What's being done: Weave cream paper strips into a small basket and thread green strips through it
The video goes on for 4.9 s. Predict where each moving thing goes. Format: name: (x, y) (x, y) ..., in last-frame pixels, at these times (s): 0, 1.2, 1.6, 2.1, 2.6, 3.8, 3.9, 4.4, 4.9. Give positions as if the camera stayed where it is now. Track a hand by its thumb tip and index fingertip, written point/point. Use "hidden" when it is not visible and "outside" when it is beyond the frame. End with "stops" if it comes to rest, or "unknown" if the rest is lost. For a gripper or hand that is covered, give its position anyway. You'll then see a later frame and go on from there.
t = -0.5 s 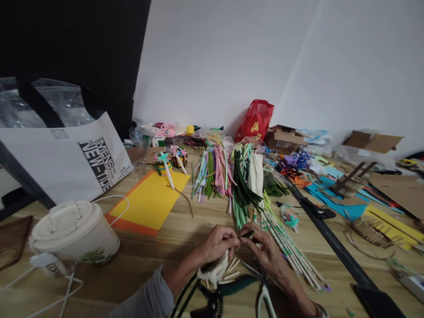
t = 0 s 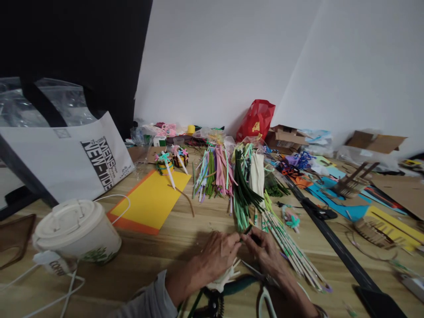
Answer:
cream woven basket with green strips: (219, 276) (212, 268) (217, 280) (212, 266) (212, 270) (212, 270) (211, 271) stops
left hand: (238, 247)/(239, 248) (241, 244)/(240, 251) (238, 247)/(239, 255) (238, 234)/(236, 242) (240, 240)/(237, 247) (238, 232)/(237, 239) (239, 235)/(238, 242) (241, 241)/(239, 249) (239, 236)/(237, 244)
right hand: (241, 235)/(248, 246) (242, 241)/(240, 246) (240, 238)/(247, 249) (246, 237)/(247, 225) (245, 240)/(239, 237) (248, 236)/(244, 229) (246, 239)/(240, 233) (243, 239)/(243, 246) (245, 234)/(244, 230)

